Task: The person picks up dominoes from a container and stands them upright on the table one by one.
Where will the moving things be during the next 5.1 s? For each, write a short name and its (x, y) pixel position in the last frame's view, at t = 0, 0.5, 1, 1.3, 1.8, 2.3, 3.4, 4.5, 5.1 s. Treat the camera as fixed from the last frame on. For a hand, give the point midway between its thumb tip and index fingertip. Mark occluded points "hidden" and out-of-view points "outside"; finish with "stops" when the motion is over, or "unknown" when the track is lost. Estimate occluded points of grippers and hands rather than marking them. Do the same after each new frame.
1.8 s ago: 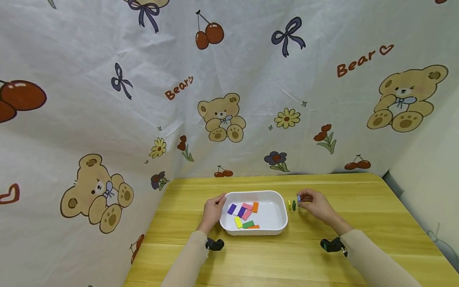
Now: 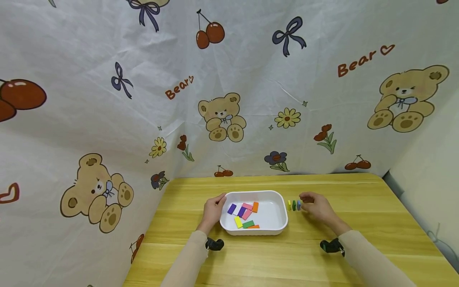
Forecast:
right hand: (304, 202) (299, 199) (288, 202) (281, 203) (272, 207) (262, 214) (257, 226) stops

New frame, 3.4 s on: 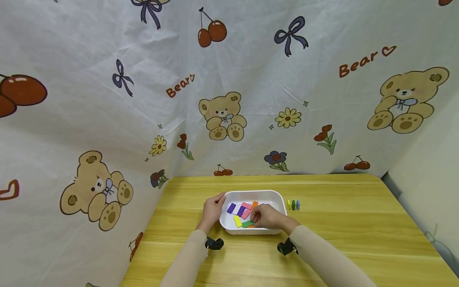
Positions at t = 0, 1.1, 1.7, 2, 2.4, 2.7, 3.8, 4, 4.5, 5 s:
orange domino: (253, 226) (253, 226) (253, 226) (253, 225) (252, 223) (253, 220) (258, 209) (261, 207) (267, 203) (282, 200)
right hand: (257, 226) (257, 226) (255, 226) (255, 226) (255, 225) (255, 224) (260, 213) (262, 212) (270, 209) (284, 205)

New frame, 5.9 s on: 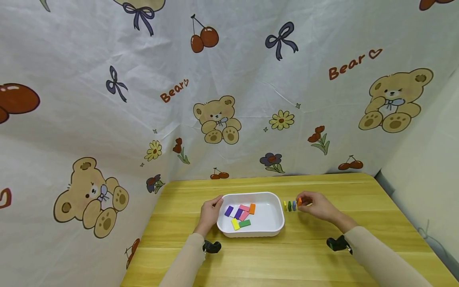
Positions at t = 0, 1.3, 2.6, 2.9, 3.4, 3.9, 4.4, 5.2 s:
right hand: (301, 206) (302, 208) (302, 208) (303, 207) (305, 203) (301, 204) (290, 205) (265, 209)

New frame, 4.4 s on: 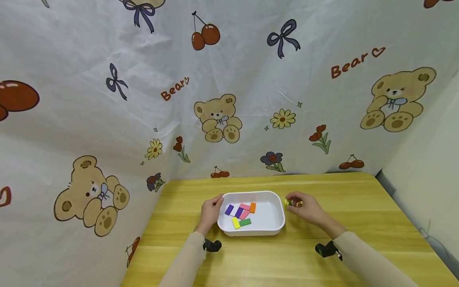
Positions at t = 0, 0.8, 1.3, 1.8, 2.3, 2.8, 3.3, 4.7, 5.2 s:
green domino: (245, 222) (245, 222) (245, 222) (245, 222) (245, 222) (245, 222) (246, 222) (248, 213) (250, 210)
right hand: (291, 204) (265, 208) (257, 213) (253, 216) (251, 219) (248, 223) (249, 225) (251, 217) (253, 215)

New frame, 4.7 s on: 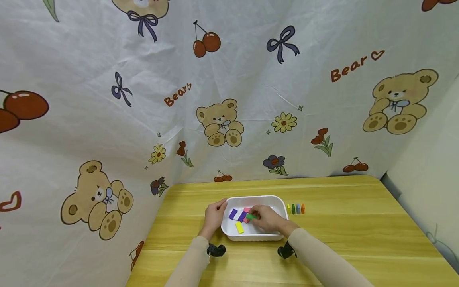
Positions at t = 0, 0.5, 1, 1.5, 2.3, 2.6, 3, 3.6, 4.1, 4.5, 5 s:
green domino: (250, 217) (252, 213) (256, 212) (262, 212) (277, 207) (285, 205) (293, 204) (305, 202) (308, 204) (307, 207) (306, 207)
right hand: (254, 221) (255, 218) (258, 218) (265, 216) (281, 211) (288, 209) (296, 208) (308, 206) (311, 207) stops

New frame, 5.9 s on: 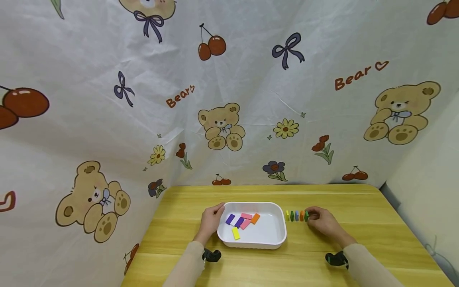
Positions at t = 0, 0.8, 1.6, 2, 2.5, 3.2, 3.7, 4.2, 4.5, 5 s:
right hand: (311, 218) (315, 211) (288, 207) (273, 211) (263, 211) (256, 216) (257, 219) (257, 222) stops

